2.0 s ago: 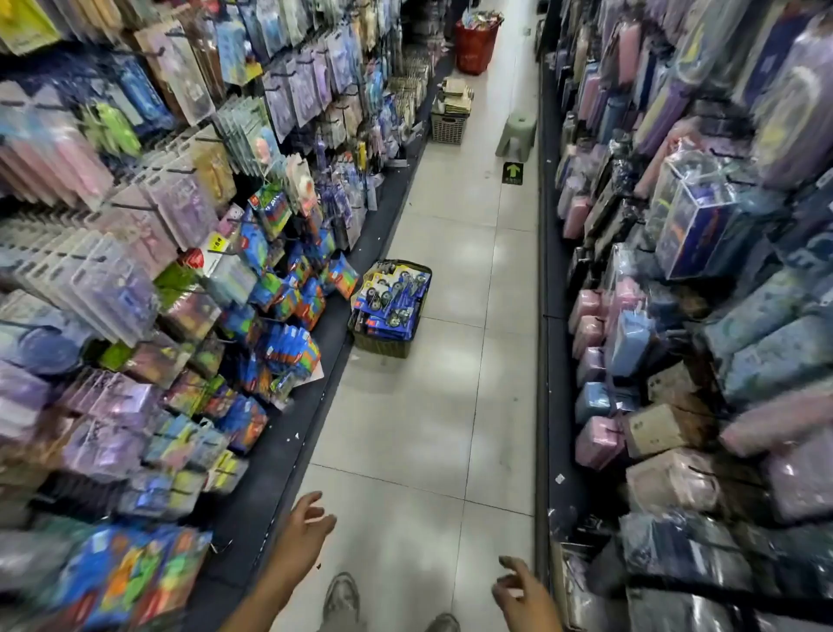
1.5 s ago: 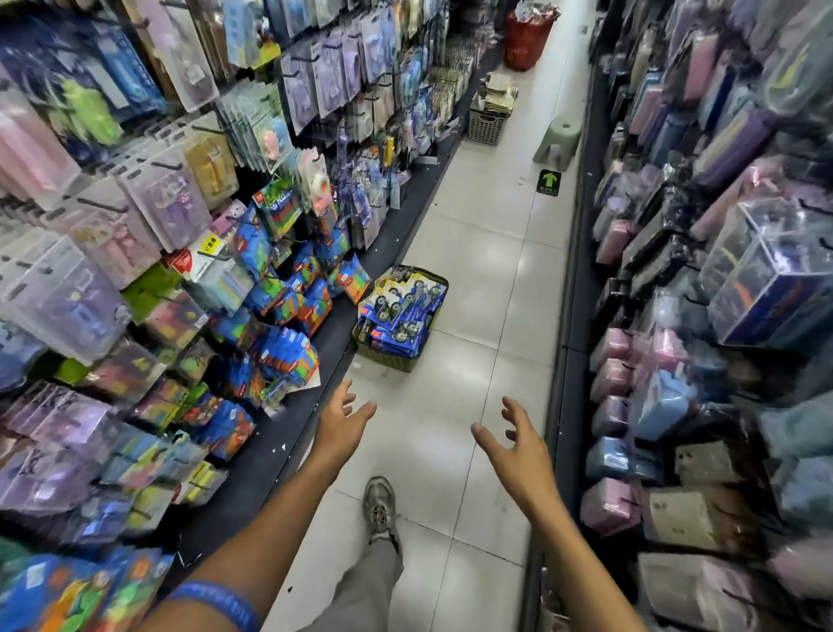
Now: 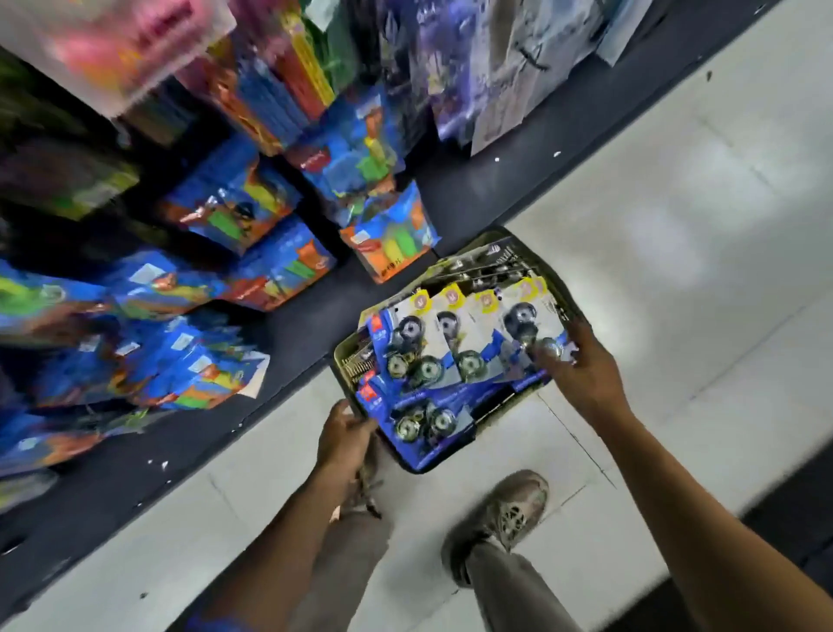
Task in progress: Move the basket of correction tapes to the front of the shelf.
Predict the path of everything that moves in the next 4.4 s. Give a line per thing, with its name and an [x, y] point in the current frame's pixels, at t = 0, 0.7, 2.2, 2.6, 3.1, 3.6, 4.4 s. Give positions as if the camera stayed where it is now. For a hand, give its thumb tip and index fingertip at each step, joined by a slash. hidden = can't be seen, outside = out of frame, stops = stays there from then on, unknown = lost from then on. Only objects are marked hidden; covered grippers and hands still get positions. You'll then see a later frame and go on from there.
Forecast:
dark green basket of correction tapes: [454, 352] [456, 358] outside hidden hidden hidden hidden
left hand: [389, 421]/[367, 408] [368, 379]/[385, 384] unknown
right hand: [532, 341]/[555, 328] [542, 278]/[547, 297] unknown

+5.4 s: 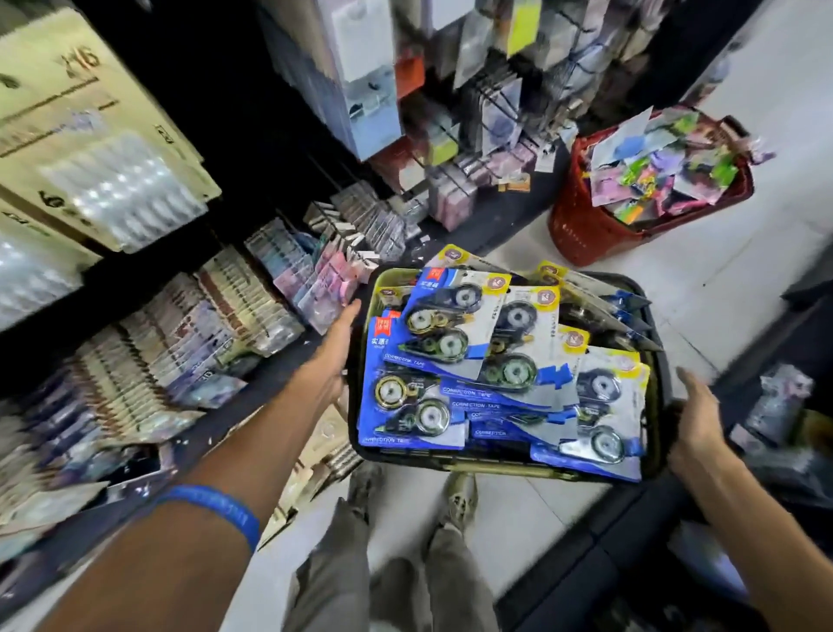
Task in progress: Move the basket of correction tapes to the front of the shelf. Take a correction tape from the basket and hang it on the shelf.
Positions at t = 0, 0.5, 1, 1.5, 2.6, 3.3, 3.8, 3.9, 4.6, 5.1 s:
dark green basket of correction tapes: [508, 374] [486, 364] [472, 380] stops
blue correction tape pack: [449, 321] [445, 337] [440, 354] [434, 354] [434, 354] [434, 354] [434, 354] [434, 354] [432, 357] [428, 358]
blue correction tape pack: [514, 345] [484, 353] [469, 369] stops
blue correction tape pack: [410, 394] [422, 379] [420, 388] [419, 395] stops
left hand: [361, 301]/[389, 335] [402, 329]/[410, 344] [406, 345]/[411, 359] [427, 346]/[411, 330] [451, 374]/[451, 347] [441, 382]/[441, 355] [408, 407]/[410, 374] [412, 396]/[412, 369] [431, 373]/[422, 364] [426, 372]/[417, 360]
right hand: [688, 370]/[652, 388] [567, 364]/[557, 375] [536, 381]/[529, 388] [518, 373]/[536, 372] [457, 371]/[469, 348] [452, 376]/[466, 355] [449, 392]/[467, 371] [447, 386]/[461, 365] [455, 374]/[470, 361] [451, 380]/[486, 371]

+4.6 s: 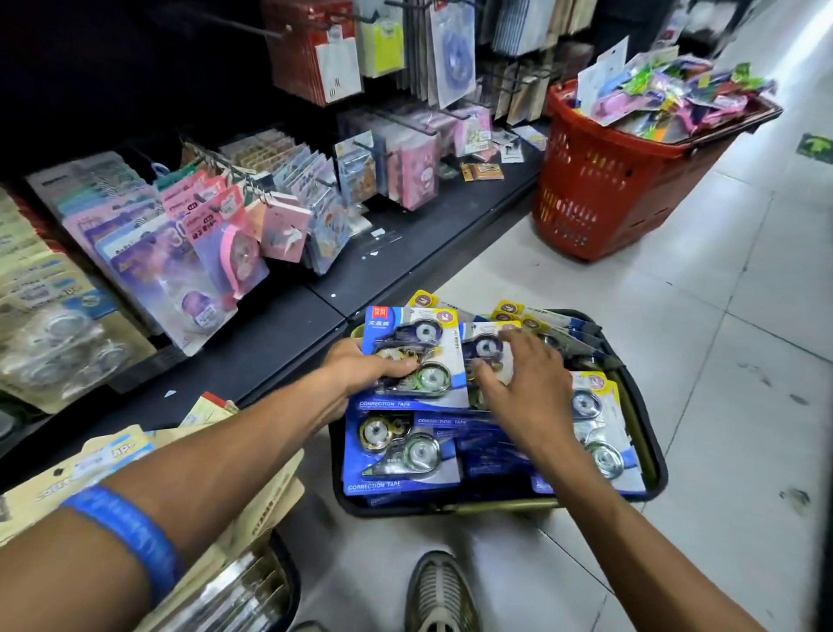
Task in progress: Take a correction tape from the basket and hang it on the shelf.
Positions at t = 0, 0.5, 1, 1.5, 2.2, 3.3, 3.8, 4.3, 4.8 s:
blue correction tape pack: [414, 356] [408, 352] [380, 325] [157, 339] hidden hidden hidden hidden hidden
blue correction tape pack: [484, 365] [488, 370] [517, 372] [363, 260] hidden hidden hidden hidden hidden
left hand: [418, 372]/[396, 361] [406, 368]/[384, 345] [379, 341]/[355, 316] [138, 375]/[105, 325] unknown
right hand: [470, 361]/[495, 336] [464, 379]/[526, 365] [502, 383]/[520, 373] [346, 306]/[343, 269] unknown

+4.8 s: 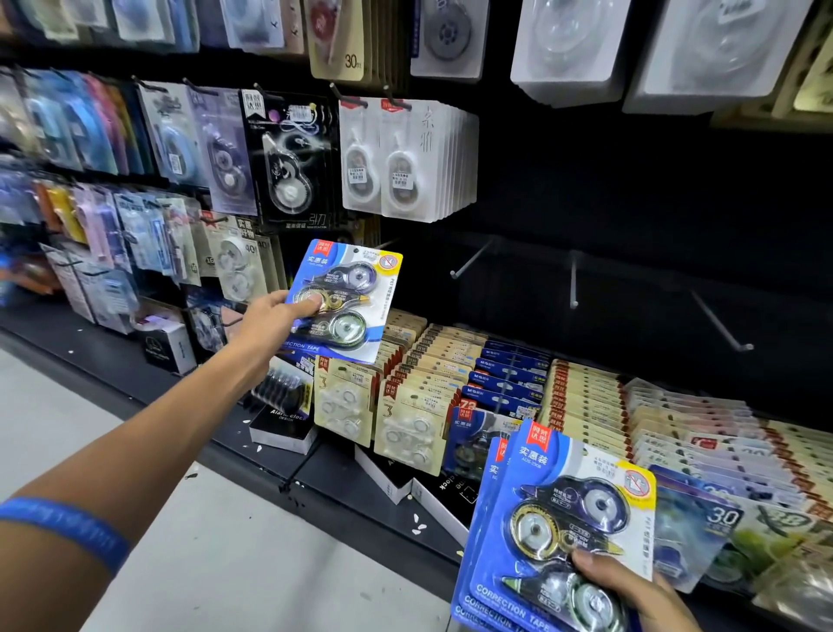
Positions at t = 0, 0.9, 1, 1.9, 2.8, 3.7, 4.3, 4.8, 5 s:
blue correction tape pack: [341, 300] [338, 300] [342, 301] [364, 301] [419, 286] stops
blue correction tape pack: hidden hidden hidden hidden [555, 497] [349, 298] [349, 297] [373, 294] [387, 284]
blue correction tape pack: [541, 546] [545, 546] [545, 546] [548, 538] [588, 514] [535, 510] [533, 523] [543, 513] [550, 506]
blue correction tape pack: [564, 537] [565, 537] [565, 537] [564, 535] [592, 495] [573, 511] [571, 523] [575, 516] [577, 512]
left hand: [323, 297]/[316, 304] [317, 296]/[313, 305] [317, 297]/[315, 305] [345, 313]/[314, 317] [496, 469]/[513, 480] [310, 294]/[304, 283] [306, 299]/[303, 290] [334, 289]/[322, 285] [359, 317]/[342, 306]
right hand: [554, 578]/[555, 525] outside/[558, 566] [571, 620]/[564, 560] [577, 590]/[550, 520] [600, 521]/[567, 481] [579, 550]/[569, 512] [603, 569]/[567, 553] unknown

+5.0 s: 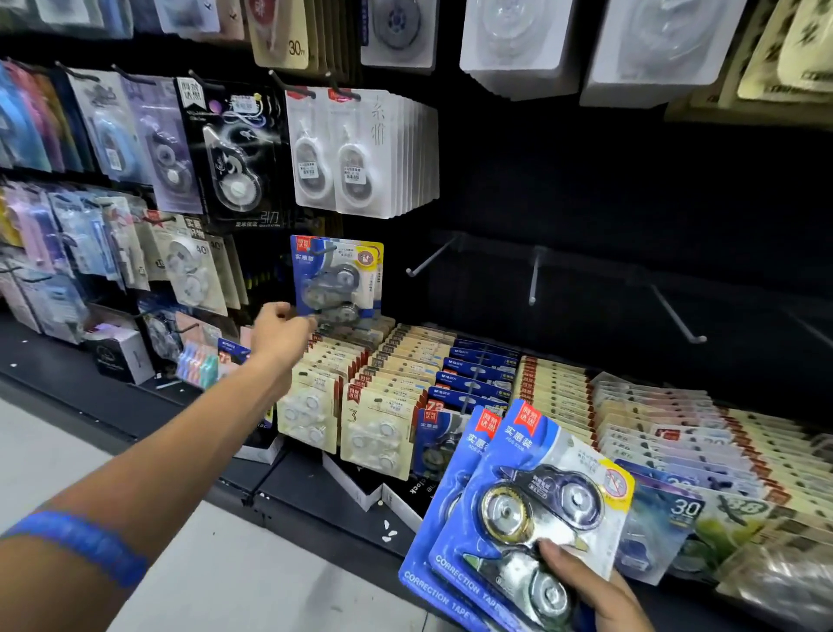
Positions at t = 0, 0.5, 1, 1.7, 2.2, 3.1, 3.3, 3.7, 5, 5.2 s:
blue correction tape pack: [488, 521] [423, 478] [286, 306] [309, 298] [346, 296] stops
blue correction tape pack: [534, 517] [502, 491] [505, 526] [500, 531] [452, 473] [294, 307] [294, 305] [298, 300] [317, 295] [323, 301]
left hand: [314, 320]/[296, 309] [407, 502]/[411, 474] [262, 316]/[244, 289] [290, 303]/[273, 300] [423, 483]/[420, 464] [263, 321]/[265, 303] [264, 320]/[266, 303] [269, 312]/[269, 300] [297, 318]/[276, 339] [329, 346]/[309, 347]
right hand: [528, 567]/[520, 520] [507, 514]/[510, 475] [506, 537]/[510, 507] [522, 541]/[519, 517] [473, 509]/[472, 466] [494, 560]/[496, 522] [491, 564]/[493, 525] [490, 574]/[487, 540] [471, 525]/[510, 448] [484, 523]/[522, 445]

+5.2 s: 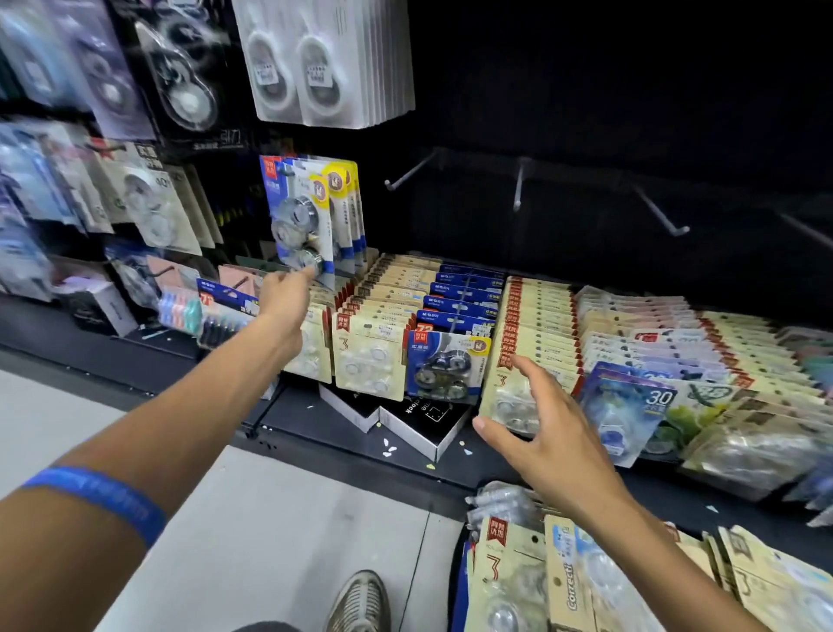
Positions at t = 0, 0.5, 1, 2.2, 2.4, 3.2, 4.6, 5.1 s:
blue correction tape pack: hidden hidden outside outside outside outside [154, 352] [97, 346]
blue correction tape pack: hidden hidden outside outside outside outside [302, 224] [273, 216]
blue correction tape pack: hidden hidden hidden outside outside outside [226, 320] [182, 306]
left hand: [312, 270]/[292, 275] outside/[770, 327] outside outside outside outside [224, 332]/[197, 325] [174, 315]/[153, 314]
right hand: [476, 415]/[510, 345] outside outside outside outside outside [353, 250]/[351, 243] [317, 229]/[325, 232]

